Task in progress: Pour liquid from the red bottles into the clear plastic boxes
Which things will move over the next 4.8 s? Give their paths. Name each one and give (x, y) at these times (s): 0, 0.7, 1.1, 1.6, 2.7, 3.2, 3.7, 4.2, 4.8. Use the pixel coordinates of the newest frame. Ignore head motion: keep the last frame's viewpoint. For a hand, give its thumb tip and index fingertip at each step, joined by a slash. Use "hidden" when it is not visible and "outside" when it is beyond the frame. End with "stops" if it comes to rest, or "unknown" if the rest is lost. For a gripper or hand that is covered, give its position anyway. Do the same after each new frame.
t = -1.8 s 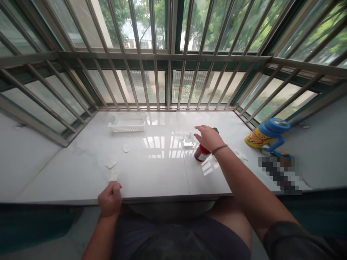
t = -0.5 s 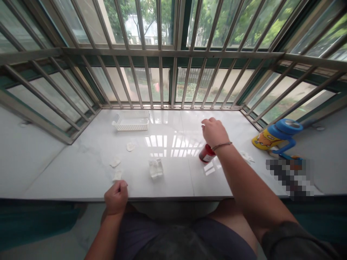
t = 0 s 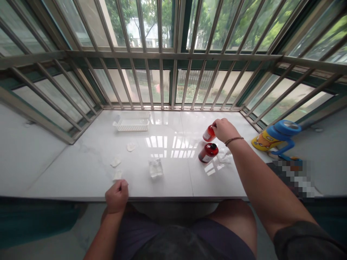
red bottle: (210, 134) (170, 163) (171, 161) (171, 161) (171, 161) (171, 161) (171, 161) (171, 161) (182, 181)
red bottle: (208, 152) (208, 152) (207, 152) (199, 139) (192, 136) stops
clear square plastic box: (225, 156) (225, 156) hidden hidden (222, 153) (212, 142) stops
small black bottle cap: (171, 155) (171, 155) (171, 155) (171, 155) (171, 155) (171, 155) (171, 155) (171, 155) (185, 177)
left hand: (124, 181)/(126, 188) (125, 181)/(126, 188) (125, 181)/(125, 189) (126, 180)/(125, 190) (126, 180)/(125, 190) (126, 180)/(126, 189) (127, 180)/(126, 189) (127, 180)/(126, 190) (181, 193)/(172, 173)
right hand: (214, 127)/(214, 126) (173, 161)/(171, 160) (212, 145)/(212, 145) (202, 134)/(201, 133) (227, 147)/(226, 146) (197, 130)/(196, 123) (193, 131)/(193, 124) (174, 155)/(173, 148) (185, 181)/(181, 174)

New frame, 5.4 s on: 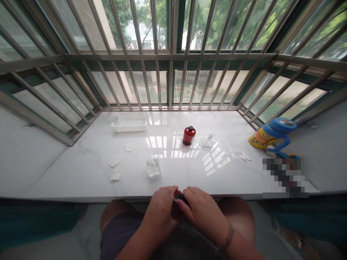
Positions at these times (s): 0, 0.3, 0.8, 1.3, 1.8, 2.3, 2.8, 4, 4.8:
clear square plastic box: (153, 169) (153, 169) (153, 169) (153, 169) (153, 169) (153, 169) (154, 176) (175, 205) (171, 199)
red bottle: (177, 206) (174, 211) (177, 204) (179, 178) (178, 165) stops
small black bottle cap: (178, 196) (176, 202) (180, 198) (219, 168) (228, 164) stops
white plastic pump top: (152, 163) (152, 163) (152, 163) (152, 163) (152, 163) (152, 163) (152, 173) (175, 200) (172, 195)
left hand: (175, 208)/(180, 190) (168, 217)/(175, 197) (172, 210)/(178, 194) (185, 187)/(177, 166) (187, 173)/(175, 154) (161, 175)/(144, 159) (161, 179)/(151, 167) (177, 213)/(176, 196) (177, 210)/(169, 193)
right hand: (178, 202)/(182, 203) (181, 219)/(174, 207) (186, 210)/(177, 196) (216, 171)/(218, 168) (225, 167)/(226, 166) (203, 182)/(202, 181) (182, 197)/(181, 196) (176, 207)/(179, 197) (184, 197)/(181, 185)

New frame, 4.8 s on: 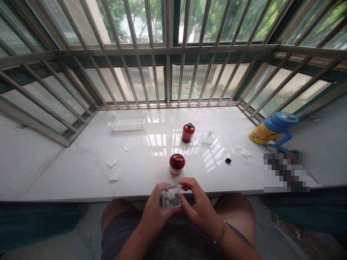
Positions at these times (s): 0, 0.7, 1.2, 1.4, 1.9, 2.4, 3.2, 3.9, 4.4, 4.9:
clear square plastic box: (171, 198) (172, 199) (170, 197) (171, 196) (170, 196) (171, 196) (170, 196) (158, 189) (154, 180) (160, 185)
white plastic pump top: (171, 194) (173, 195) (180, 192) (185, 191) (182, 196) (183, 198) (190, 191) (251, 153) (245, 153) (245, 153)
left hand: (177, 209)/(168, 192) (174, 205)/(171, 192) (175, 204)/(167, 186) (177, 206)/(166, 186) (174, 205)/(167, 185) (175, 205)/(167, 185) (176, 205)/(166, 185) (165, 194)/(152, 180) (161, 184)/(149, 172) (168, 193)/(153, 175)
right hand: (184, 196)/(180, 184) (174, 203)/(178, 179) (178, 199)/(185, 178) (182, 198)/(190, 176) (182, 202)/(185, 183) (182, 202)/(186, 187) (188, 197)/(194, 181) (249, 152)/(257, 150) (234, 151)/(236, 149) (175, 201)/(177, 176)

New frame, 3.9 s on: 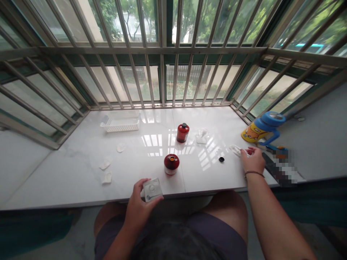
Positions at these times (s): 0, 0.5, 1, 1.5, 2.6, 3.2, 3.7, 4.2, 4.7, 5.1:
clear square plastic box: (152, 190) (148, 181) (154, 186) (171, 182) (195, 179) (200, 178) (194, 178) (187, 179) stops
red bottle: (171, 164) (171, 164) (171, 164) (171, 164) (171, 164) (167, 171) (169, 177) (169, 183) stops
left hand: (160, 195)/(147, 181) (156, 185)/(144, 173) (163, 194)/(148, 176) (182, 189)/(160, 170) (169, 170)/(168, 154) (176, 179)/(166, 163) (176, 187)/(167, 166) (174, 198)/(166, 173) stops
right hand: (241, 150)/(248, 148) (227, 150)/(229, 148) (170, 201)/(171, 177) (168, 194)/(179, 169) (183, 188)/(199, 163) (190, 184)/(204, 163) (186, 186)/(197, 164) (186, 186)/(188, 164) (189, 186)/(185, 164) (192, 185)/(184, 164)

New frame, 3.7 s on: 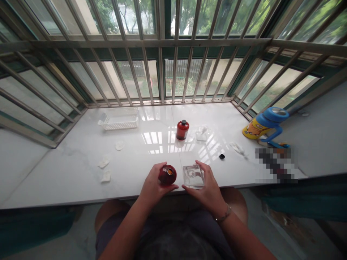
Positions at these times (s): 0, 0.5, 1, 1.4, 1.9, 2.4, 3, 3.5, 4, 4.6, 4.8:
clear square plastic box: (194, 176) (186, 178) stops
red bottle: (168, 176) (168, 181) (168, 182) stops
left hand: (176, 186)/(166, 164) (174, 197)/(165, 171) (174, 195)/(168, 171) (175, 195)/(166, 171) (176, 195)/(167, 172) stops
right hand: (185, 185)/(196, 162) (185, 184)/(188, 162) (189, 184)/(185, 163) (192, 184)/(183, 163) (193, 182)/(182, 162) (193, 183)/(181, 162) stops

